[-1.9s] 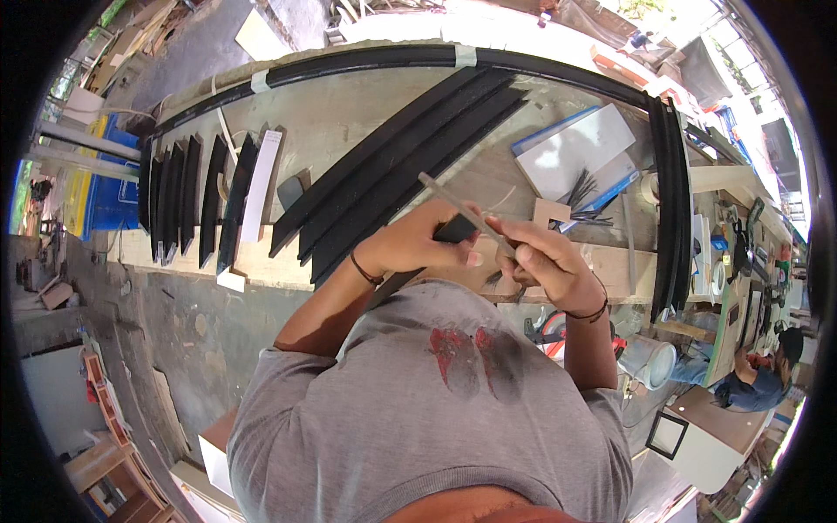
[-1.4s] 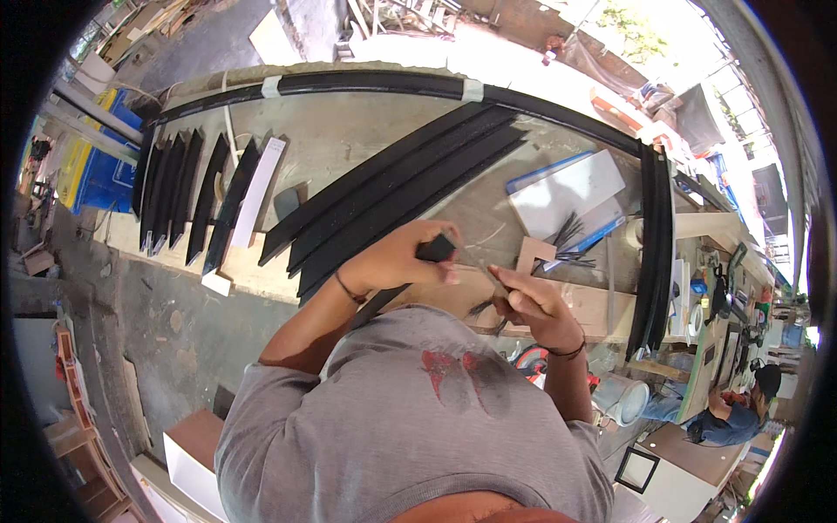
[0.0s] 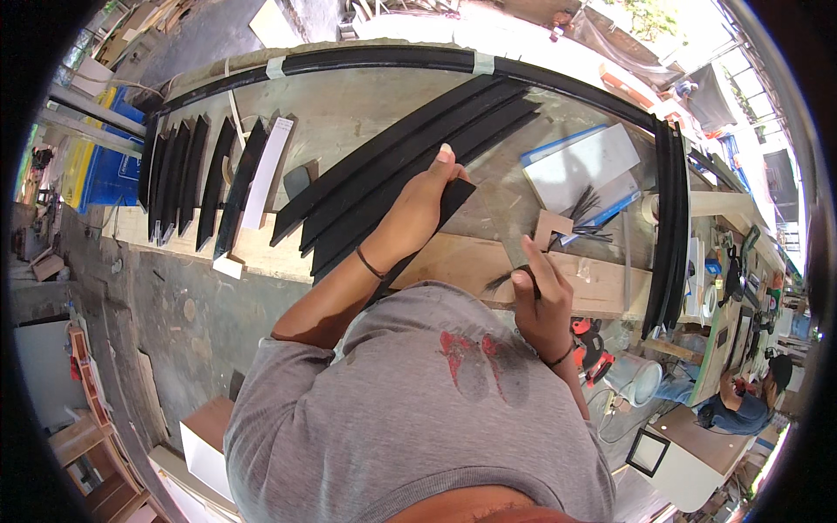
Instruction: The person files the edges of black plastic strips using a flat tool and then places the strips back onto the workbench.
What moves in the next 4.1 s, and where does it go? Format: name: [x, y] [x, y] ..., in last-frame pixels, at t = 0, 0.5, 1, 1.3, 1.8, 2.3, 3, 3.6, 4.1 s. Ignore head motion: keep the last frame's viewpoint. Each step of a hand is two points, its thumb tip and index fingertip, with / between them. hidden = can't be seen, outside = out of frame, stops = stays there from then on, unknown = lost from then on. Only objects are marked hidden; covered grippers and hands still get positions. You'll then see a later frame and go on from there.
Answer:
flat metal file: [513, 246] [512, 230] [494, 183] [498, 202] [504, 179] [513, 198] [530, 181] [524, 194] [518, 205]
black plastic strip: [396, 271] [399, 269] [407, 269] [406, 269] [478, 208] [481, 211] [418, 267] [409, 262] [391, 263]
left hand: [442, 147]/[464, 194] [457, 160]/[468, 200] [466, 175]/[478, 194] [471, 171]/[477, 197] [469, 168]/[479, 194] [475, 177]/[477, 202] [480, 178]/[479, 204] [482, 176]/[476, 201] [456, 149]/[467, 190]
right hand: [518, 271]/[525, 235] [524, 258]/[522, 219] [521, 236]/[518, 195] [524, 243]/[523, 204] [521, 239]/[526, 197] [530, 253]/[530, 213] [541, 233]/[544, 196] [536, 244]/[539, 208] [530, 252]/[531, 216]

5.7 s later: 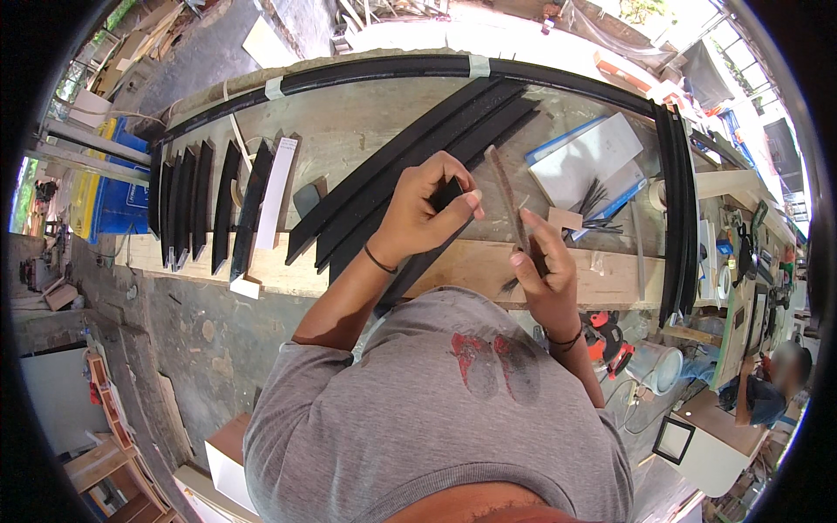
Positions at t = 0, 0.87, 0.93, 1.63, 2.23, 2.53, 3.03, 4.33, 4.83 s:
flat metal file: [510, 200] [505, 176] [510, 178] [489, 180] [465, 194] [465, 186] [499, 176] [598, 173] [573, 197]
black plastic strip: [413, 269] [450, 269] [453, 271] [421, 265] [391, 277] [319, 288] [133, 344] [483, 249] [469, 285]
left hand: [471, 196]/[463, 189] [489, 208]/[484, 207] [489, 206]/[486, 208] [353, 329]/[347, 338] [318, 316]/[330, 319] [253, 332]/[263, 325] [71, 359]/[78, 332] [470, 276]/[445, 261] [525, 246]/[532, 238]
right hand: [512, 256]/[523, 213] [491, 226]/[510, 206] [488, 225]/[502, 206] [481, 221]/[486, 212] [462, 238]/[469, 226] [462, 226]/[469, 215] [486, 215]/[491, 209] [547, 208]/[562, 198] [543, 238]/[553, 225]

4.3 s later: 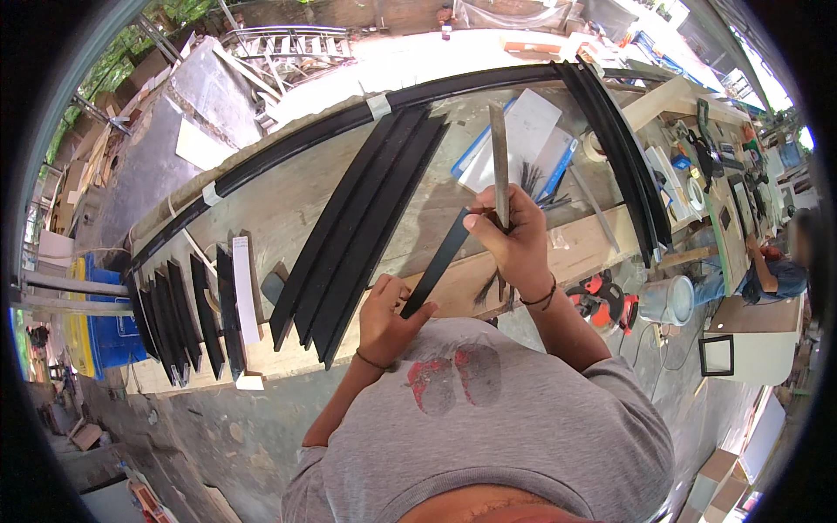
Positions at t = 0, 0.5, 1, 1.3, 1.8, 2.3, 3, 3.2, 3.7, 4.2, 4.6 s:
flat metal file: [501, 163] [484, 198] [434, 196] [453, 200] [452, 260] [449, 225] [454, 228] [449, 229] [449, 234] [433, 225] [438, 210]
black plastic strip: [429, 278] [421, 317] [400, 322] [391, 309] [387, 319] [411, 238] [420, 245] [423, 248] [424, 252] [391, 321] [402, 293]
left hand: [432, 305]/[405, 300] [460, 262]/[470, 249] [426, 241]/[432, 247] [398, 220]/[408, 240] [383, 217]/[395, 223] [391, 217]/[399, 234] [409, 225]/[411, 234] [412, 228]/[413, 237] [415, 232]/[413, 237] [396, 216]/[399, 223] [400, 220]/[403, 226]
right hand: [467, 219]/[477, 203] [470, 249]/[476, 232] [446, 234]/[450, 217] [458, 245]/[464, 228] [458, 285]/[456, 246] [462, 263]/[457, 224] [473, 266]/[465, 228] [471, 267]/[460, 229] [471, 272]/[460, 233] [456, 265]/[447, 225] [459, 257]/[451, 220]

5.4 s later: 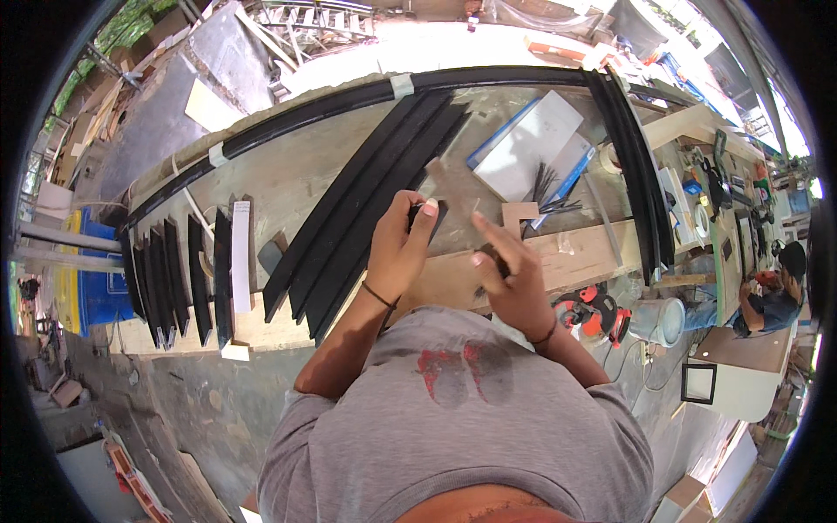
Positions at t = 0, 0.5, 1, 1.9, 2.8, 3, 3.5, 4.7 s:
flat metal file: [463, 209] [462, 196] [454, 216] [461, 222] [480, 255] [477, 243] [482, 256] [473, 246]
black plastic strip: [395, 303] [400, 304] [401, 306] [435, 257] [435, 252] [439, 257] [437, 260] [407, 314]
left hand: [430, 205]/[424, 209] [429, 205]/[426, 211] [429, 212]/[428, 216] [458, 251]/[438, 239] [457, 242]/[443, 243] [464, 252]/[443, 248] [482, 273]/[454, 248] [483, 281]/[472, 265]
right hand: [477, 256]/[474, 215] [475, 243]/[472, 202] [474, 257]/[472, 216] [480, 258]/[473, 226] [503, 282]/[490, 253] [506, 271]/[493, 245] [510, 277]/[492, 251] [502, 270]/[486, 245]

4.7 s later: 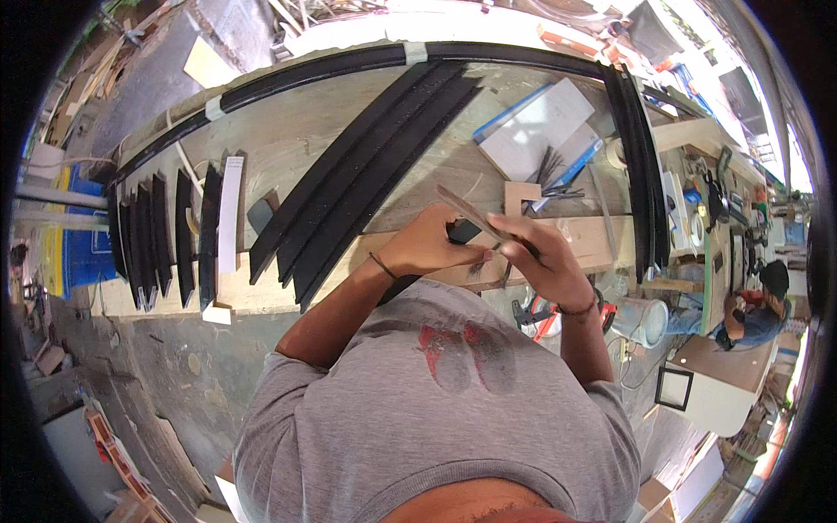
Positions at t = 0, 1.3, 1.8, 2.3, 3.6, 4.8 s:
flat metal file: [480, 220] [469, 227] [458, 204] [489, 207] [460, 210] [461, 186]
black plastic strip: [403, 284] [394, 286] [397, 285] [398, 279] [429, 211] [442, 201]
left hand: [486, 257]/[476, 239] [467, 245]/[455, 239] [472, 248]/[452, 245] [452, 197]/[450, 225] [422, 181]/[424, 196] [428, 173]/[442, 188]
right hand: [508, 248]/[493, 220] [500, 251]/[484, 220] [494, 235]/[477, 205] [513, 242]/[504, 208] [477, 246]/[477, 208] [477, 225]/[475, 193]

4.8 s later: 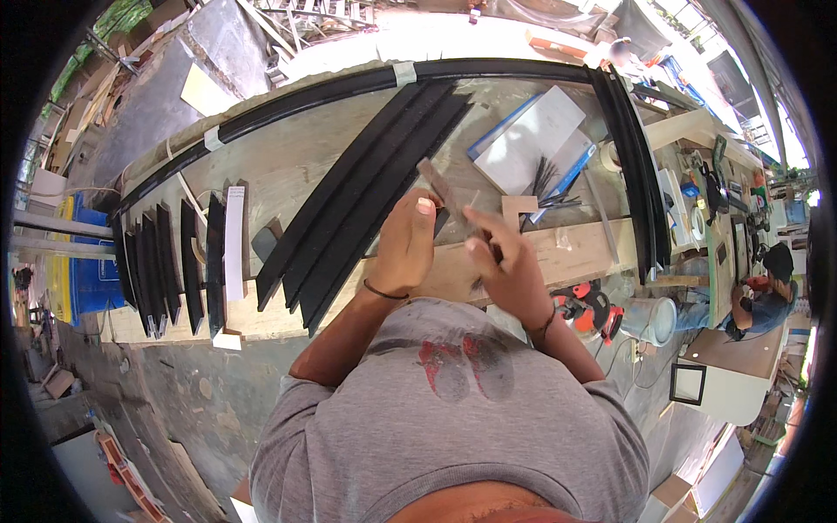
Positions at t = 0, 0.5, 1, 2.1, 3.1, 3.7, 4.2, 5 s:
flat metal file: [456, 207] [476, 209] [480, 248] [474, 219] [476, 250] [461, 245] [482, 236] [499, 233]
black plastic strip: [438, 222] [450, 242] [396, 308] [410, 291] [414, 283] [415, 283] [450, 295] [479, 277]
left hand: [422, 196]/[438, 209] [488, 254]/[456, 227] [469, 265]/[463, 245] [445, 212]/[438, 237] [423, 191]/[456, 216] [426, 192]/[454, 217] [456, 215]/[481, 231] [490, 205]/[503, 229]
right hand: [474, 244]/[470, 212] [499, 241]/[488, 215] [505, 270]/[488, 245] [501, 253]/[484, 225] [508, 272]/[488, 248] [499, 269]/[479, 245] [479, 278]/[491, 268] [506, 256]/[522, 256]

